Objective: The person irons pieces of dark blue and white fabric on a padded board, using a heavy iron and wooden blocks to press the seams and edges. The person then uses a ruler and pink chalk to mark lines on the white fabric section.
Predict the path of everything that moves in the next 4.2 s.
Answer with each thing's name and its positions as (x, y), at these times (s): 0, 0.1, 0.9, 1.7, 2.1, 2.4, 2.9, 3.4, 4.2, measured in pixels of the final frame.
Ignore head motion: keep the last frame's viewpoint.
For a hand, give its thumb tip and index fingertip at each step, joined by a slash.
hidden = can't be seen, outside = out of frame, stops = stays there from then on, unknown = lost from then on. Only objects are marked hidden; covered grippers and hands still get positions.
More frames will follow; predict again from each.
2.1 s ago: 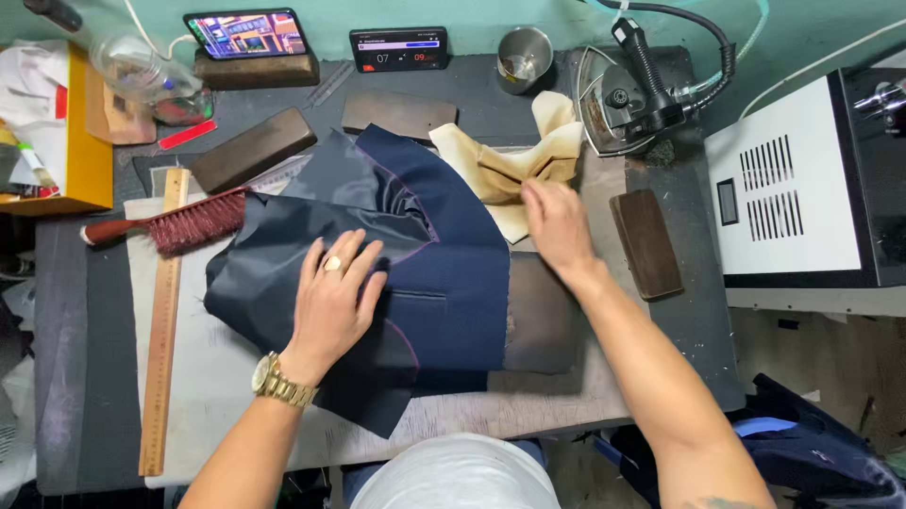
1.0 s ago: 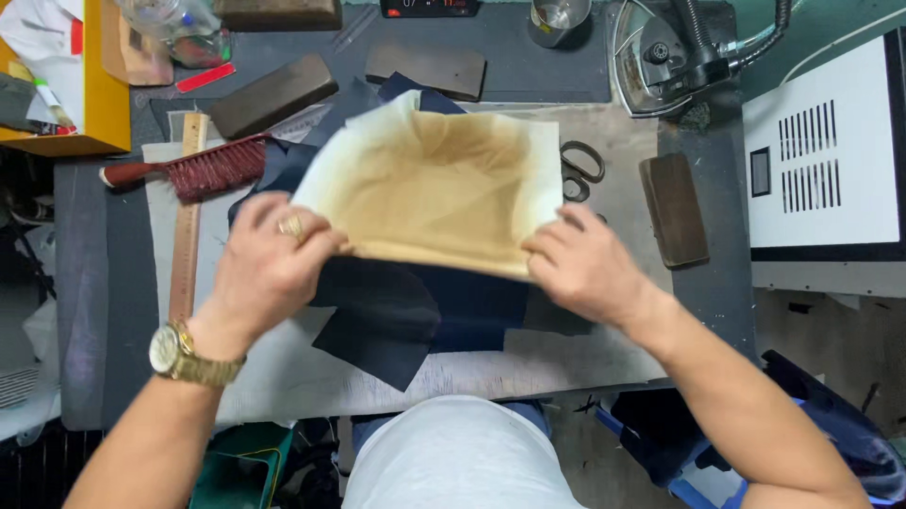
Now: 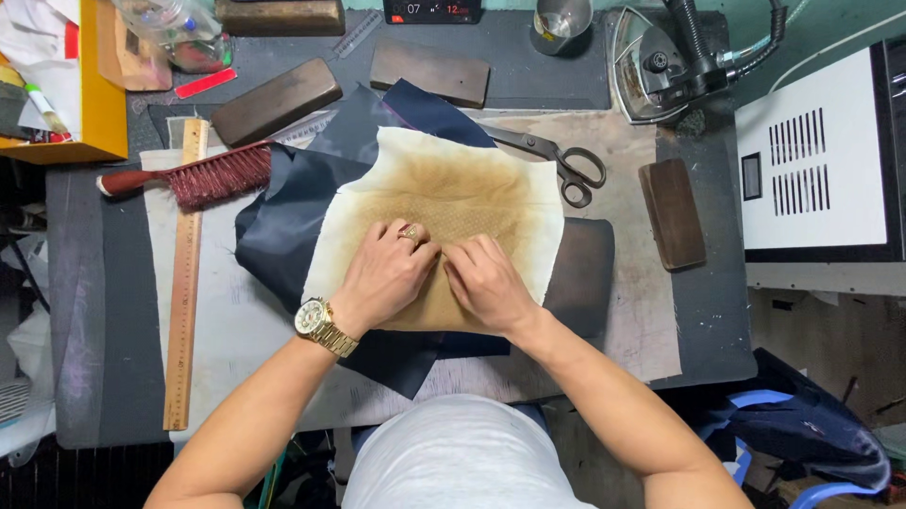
steam iron with black handle: (665, 65) (665, 65) (665, 65) (670, 65) (702, 193) (506, 291) (411, 263) (432, 235) (371, 255)
dark wooden pressing block: (430, 72) (430, 72) (430, 72) (430, 72) (430, 72) (430, 72) (430, 72) (437, 77) (396, 59)
left hand: (435, 257)/(429, 254) (432, 258)/(430, 254) (436, 261)/(430, 255) (438, 251)/(433, 251) (436, 260)/(428, 259) (432, 264)/(430, 257) (371, 88)/(391, 73) (420, 88)/(434, 65) (390, 82)/(395, 34)
right hand: (448, 265)/(441, 252) (448, 263)/(441, 248) (463, 265)/(459, 258) (669, 44)/(695, 7) (719, 118)/(717, 134) (500, 254)/(536, 259) (392, 276)/(439, 264) (417, 254)/(464, 253) (343, 306)/(395, 292)

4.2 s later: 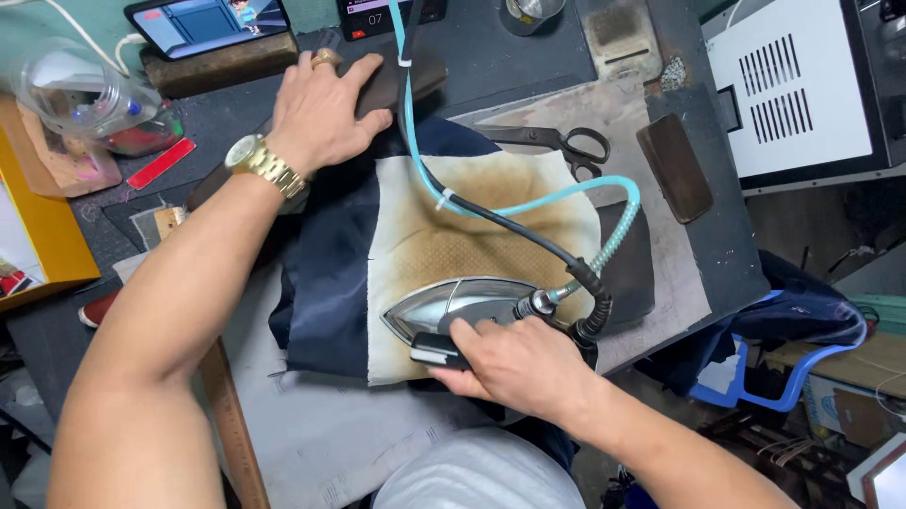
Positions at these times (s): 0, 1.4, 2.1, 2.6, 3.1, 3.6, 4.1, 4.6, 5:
scorched cream pressing cloth: (474, 254) (474, 254) (474, 254) (474, 254) (474, 254) (474, 254) (468, 267) (511, 265) (737, 205)
steam iron with black handle: (460, 322) (559, 334) (548, 288) (685, 240) (648, 27) (644, 35) stops
dark wooden pressing block: (389, 85) (324, 334) (334, 335) (493, 283) (582, 255) (552, 256) (514, 276) (290, 370) (498, 312)
left hand: (389, 112)/(377, 55) (347, 359)/(318, 335) (349, 358)/(317, 328) (478, 324)/(472, 286) (564, 295)/(562, 258) (535, 298)/(527, 261) (497, 308)/(491, 276) (318, 384)/(271, 369) (482, 334)/(474, 308)
right hand: (433, 374)/(480, 343) (549, 363)/(570, 329) (525, 270)/(555, 248) (692, 191)/(702, 195) outside (646, 65)/(661, 22) (569, 191)/(574, 172) (632, 200)/(634, 200) (674, 262)/(664, 249)

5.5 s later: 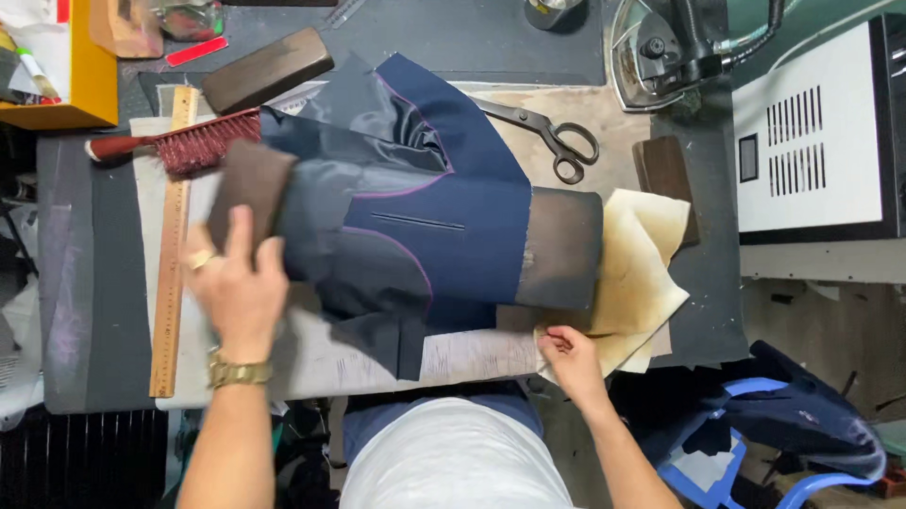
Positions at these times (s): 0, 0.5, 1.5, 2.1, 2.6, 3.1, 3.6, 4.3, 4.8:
dark wooden pressing block: (248, 198) (216, 330) stops
navy jacket panel with plain pocket: (396, 226) (391, 218) outside outside outside outside (859, 470) (788, 458) (788, 458)
navy jacket panel with sewn label: (807, 417) (807, 417) (807, 417) (819, 430) outside (783, 376) (880, 334) (729, 372) (584, 463)
left hand: (271, 236)/(245, 209) (352, 325)/(353, 320) outside (836, 398)/(825, 400) outside (862, 395)/(851, 400) outside (764, 443)/(742, 423) (645, 477)/(648, 470)
right hand: (540, 340)/(544, 331) (468, 315)/(488, 342) outside outside outside outside outside (767, 498)/(754, 493) (644, 469)/(660, 468)

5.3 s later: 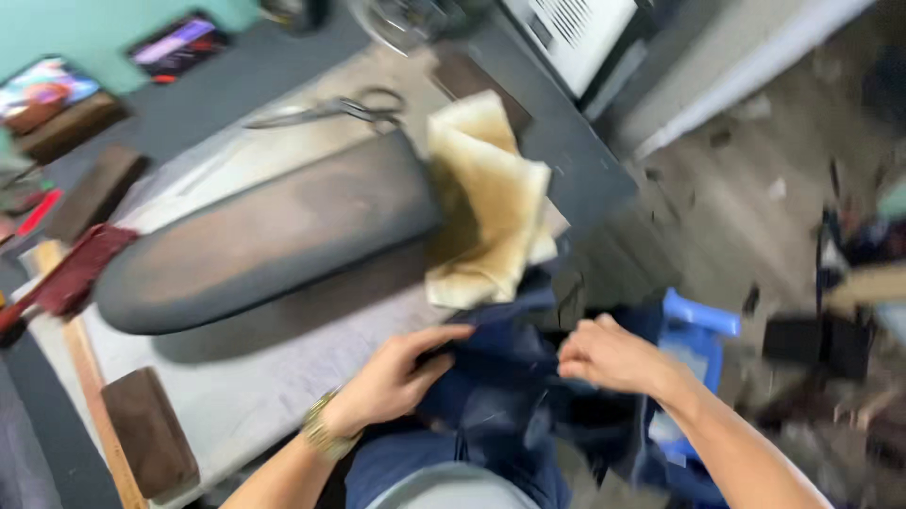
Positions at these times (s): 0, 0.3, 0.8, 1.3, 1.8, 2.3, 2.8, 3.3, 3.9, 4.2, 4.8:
scorched cream pressing cloth: (488, 205) (488, 205) (488, 205) (488, 205) (488, 205) (488, 205) (488, 205) (488, 205) (488, 205) (488, 205) (448, 242)
navy jacket panel with sewn label: (503, 382) (303, 422) (64, 325) (220, 272) (243, 314) outside outside (241, 324) (221, 356) (221, 350) (271, 434)
left hand: (450, 358)/(471, 333) (263, 443)/(290, 398) (47, 432)/(15, 414) (235, 385)/(205, 405) outside unknown
right hand: (559, 370)/(579, 376) (353, 458)/(318, 418) (79, 162)/(50, 138) (247, 255)/(236, 243) (119, 508)/(129, 442) outside outside (365, 321)/(378, 318) (226, 339)/(212, 315) (225, 324)/(222, 279) (459, 200)/(481, 197)

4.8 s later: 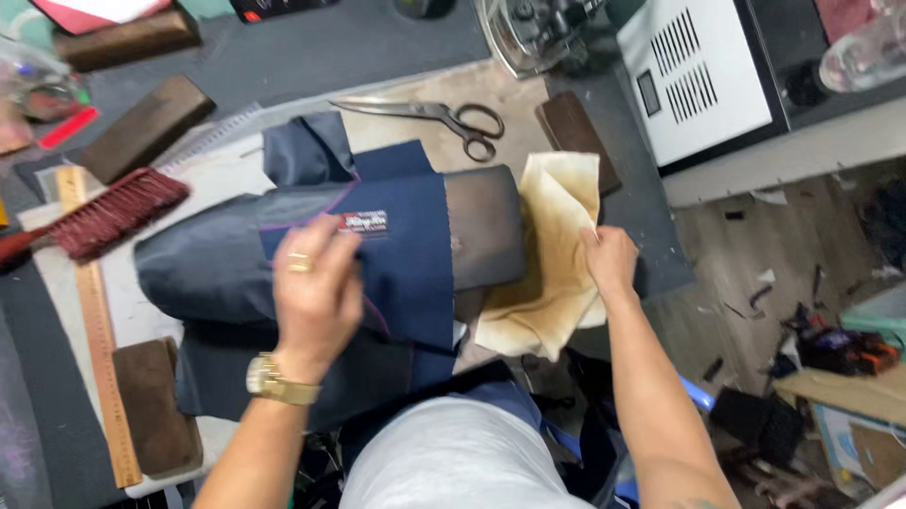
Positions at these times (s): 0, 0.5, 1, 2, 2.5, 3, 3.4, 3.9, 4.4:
scorched cream pressing cloth: (552, 262) (518, 365) (387, 385) (342, 265) (332, 270) stops
steam iron with black handle: (541, 28) (541, 28) (541, 28) (541, 28) (526, 14) (531, 131) (441, 245) (395, 248) (286, 244)
left hand: (353, 262)/(360, 238) (455, 358)/(440, 345) (274, 442)/(273, 427) (343, 252)/(341, 235) (341, 240)/(340, 244) (345, 244)/(334, 248) (348, 252)/(342, 247) (319, 264)/(313, 248) (194, 282)/(159, 250)
right hand: (578, 227)/(597, 233) (496, 334)/(526, 318) (473, 330)/(478, 340) (420, 157)/(413, 147) outside (516, 52)/(527, 71) (408, 211)/(422, 203) (358, 239)/(398, 230) (225, 229)/(278, 216)

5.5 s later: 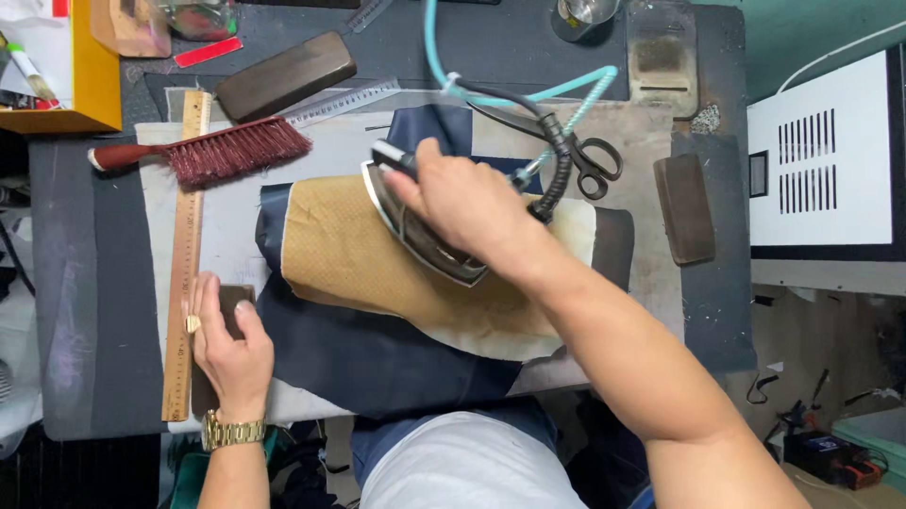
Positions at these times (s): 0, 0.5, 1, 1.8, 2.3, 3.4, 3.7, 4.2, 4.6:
scorched cream pressing cloth: (418, 266) (418, 266) (418, 266) (418, 266) (418, 266) (626, 298) (646, 325) stops
steam iron with black handle: (432, 223) (532, 278) (475, 242) (748, 103) (706, 71) (729, 131) stops
dark wooden pressing block: (222, 346) (221, 339) (215, 350) (549, 250) (557, 253) (190, 311) (172, 345) (194, 365) hidden
navy jacket panel with sewn label: (371, 353) (371, 353) (371, 353) (371, 353) (371, 353) (371, 353) (371, 353) (422, 277) (485, 503)
left hand: (239, 305)/(215, 278) (262, 349)/(207, 327) (259, 360)/(202, 346) (518, 282)/(525, 241) (521, 281)/(526, 240) (219, 317)/(178, 304) (265, 283)/(247, 261) (412, 279)/(438, 264) (508, 480)/(505, 441)
right hand: (390, 180)/(434, 183) (524, 291)/(556, 279) (424, 227)/(473, 214) (733, 42)/(747, 73) (686, 95)/(704, 61) (643, 298)/(659, 282) (584, 334)/(595, 329) (488, 366)/(506, 387) outside

